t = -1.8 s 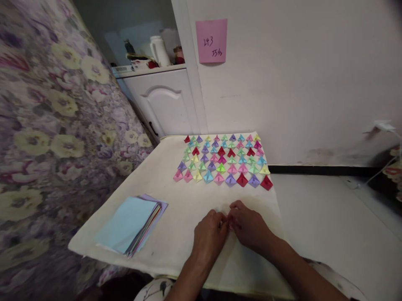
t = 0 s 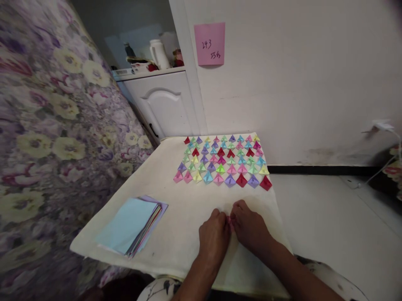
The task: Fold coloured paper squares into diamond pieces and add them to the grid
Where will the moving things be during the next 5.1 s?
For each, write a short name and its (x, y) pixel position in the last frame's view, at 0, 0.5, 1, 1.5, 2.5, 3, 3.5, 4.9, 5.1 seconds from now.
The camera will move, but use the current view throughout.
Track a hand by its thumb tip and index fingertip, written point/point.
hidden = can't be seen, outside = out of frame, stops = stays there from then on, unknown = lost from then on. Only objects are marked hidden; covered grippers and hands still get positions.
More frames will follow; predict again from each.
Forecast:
small white stick: hidden hidden hidden hidden (235, 214) (234, 212) (240, 212) (244, 213) (245, 211)
right hand: (236, 219)/(233, 219) (235, 216)/(234, 220) (236, 217)/(234, 221) (234, 218)/(234, 223) (243, 214)/(237, 213) (242, 212)/(236, 213) (246, 211)/(240, 211) (247, 217)/(237, 210) (248, 215)/(239, 207)

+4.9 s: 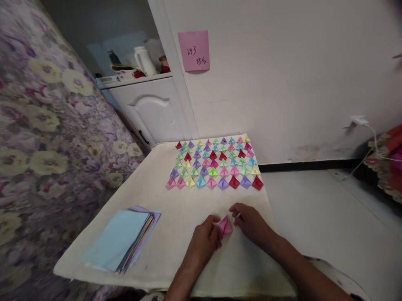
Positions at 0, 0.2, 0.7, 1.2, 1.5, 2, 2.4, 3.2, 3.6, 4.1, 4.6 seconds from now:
red folded paper diamond: (258, 183) (258, 183) (258, 183) (258, 183) (258, 183) (255, 182) (228, 212) (215, 220) stops
small white stick: (237, 216) (239, 214) (241, 212) (272, 187) (265, 184) (264, 187) hidden hidden hidden hidden hidden
left hand: (214, 228)/(222, 222) (213, 228)/(219, 226) (223, 235)/(223, 242) (229, 227)/(227, 233) (231, 223)/(230, 232) (229, 221)/(229, 226) (223, 214)/(225, 207) (218, 224)/(223, 215) (219, 226)/(221, 218) (216, 222)/(217, 217) (218, 224)/(216, 220)
right hand: (241, 220)/(231, 213) (242, 218)/(233, 210) (240, 214)/(234, 212) (270, 188)/(266, 187) (265, 189)/(260, 185) (264, 190)/(258, 189) (242, 212)/(234, 217) (232, 222)/(222, 228) (231, 226)/(223, 229) (231, 229)/(224, 229) (229, 229)/(225, 229)

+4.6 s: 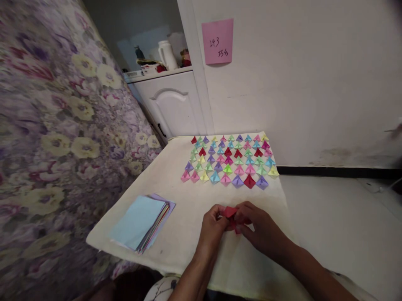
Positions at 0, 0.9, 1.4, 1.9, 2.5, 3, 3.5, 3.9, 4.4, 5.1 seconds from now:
red folded paper diamond: (230, 215) (228, 214) (226, 214) (226, 212) (224, 208) (224, 208) (225, 209) (225, 209) (225, 211) (231, 213)
left hand: (232, 220)/(231, 215) (227, 220)/(230, 213) (227, 219)/(229, 211) (227, 219)/(231, 205) (226, 210)/(227, 202) (226, 210)/(227, 202) (227, 212)/(228, 201) (226, 211)/(228, 204) (225, 214)/(229, 203) (230, 214)/(231, 201)
right hand: (244, 227)/(240, 226) (244, 223)/(241, 228) (243, 223)/(239, 228) (241, 222)/(237, 225) (240, 214)/(238, 208) (236, 212)/(237, 210) (237, 214)/(238, 211) (237, 214)/(237, 210) (234, 219)/(233, 207) (239, 212)/(235, 209)

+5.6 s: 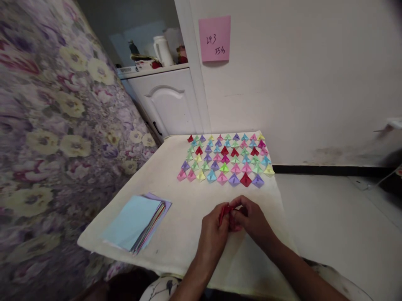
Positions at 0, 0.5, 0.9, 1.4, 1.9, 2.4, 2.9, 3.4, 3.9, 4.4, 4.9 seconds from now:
red folded paper diamond: (227, 213) (228, 214) (226, 214) (226, 214) (225, 214) (225, 215) (225, 216) (226, 216) (227, 217) (230, 214) (245, 204)
left hand: (228, 215)/(233, 206) (229, 214)/(235, 208) (228, 215)/(235, 211) (228, 221)/(237, 211) (228, 220)/(236, 211) (227, 222)/(236, 212) (226, 222)/(237, 213) (226, 225)/(235, 213) (225, 227)/(235, 214) (223, 205)/(231, 208) (225, 206)/(230, 209)
right hand: (234, 213)/(231, 209) (239, 211)/(230, 209) (238, 210)/(233, 214) (237, 214)/(232, 215) (236, 214)/(232, 217) (235, 214)/(231, 218) (234, 214)/(232, 218) (236, 212)/(231, 216) (237, 216)/(231, 219) (241, 212)/(239, 214) (251, 205)/(250, 207)

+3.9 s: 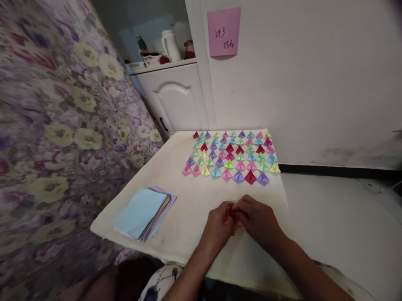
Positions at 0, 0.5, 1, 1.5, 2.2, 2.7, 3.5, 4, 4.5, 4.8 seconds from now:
red folded paper diamond: (231, 212) (234, 209) (249, 200) (257, 202) (260, 205) (258, 204) (277, 177) stops
small white stick: (244, 210) (245, 209) hidden hidden (274, 198) hidden hidden hidden hidden hidden
left hand: (229, 221)/(239, 209) (227, 200)/(235, 204) (229, 202)/(234, 204) (230, 201)/(232, 203) (231, 203)/(233, 205) (229, 203)/(231, 204) (231, 206)/(233, 207) stops
right hand: (241, 212)/(235, 215) (245, 208)/(243, 210) (255, 202)/(254, 204) (265, 202)/(262, 205) (274, 199)/(270, 200) (265, 203)/(265, 205) (281, 178)/(282, 181) (278, 176)/(280, 180) (288, 177)/(281, 180) (287, 177)/(280, 180)

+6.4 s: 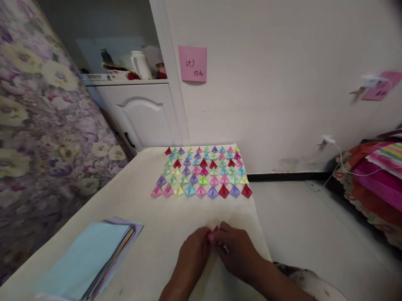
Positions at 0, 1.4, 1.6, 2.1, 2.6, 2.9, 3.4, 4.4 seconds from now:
pink folded paper diamond: (213, 237) (245, 209) (245, 209) (250, 205) (249, 204) (249, 204) (249, 204) (249, 209)
small white stick: hidden (258, 216) (259, 214) (260, 210) (259, 209) (259, 209) (260, 211) (209, 246)
left hand: (207, 239)/(213, 237) (210, 236)/(213, 233) (210, 237)/(214, 234) (210, 236)/(214, 234) (210, 236)/(214, 234) (210, 236)/(214, 233) (210, 237)/(214, 235) (152, 241)/(156, 243)
right hand: (220, 243)/(217, 249) (251, 217)/(251, 220) (253, 214)/(252, 219) (258, 210)/(255, 214) (257, 210)/(254, 214) (256, 209)/(254, 213) (255, 209)/(252, 209) (209, 248)/(208, 254)

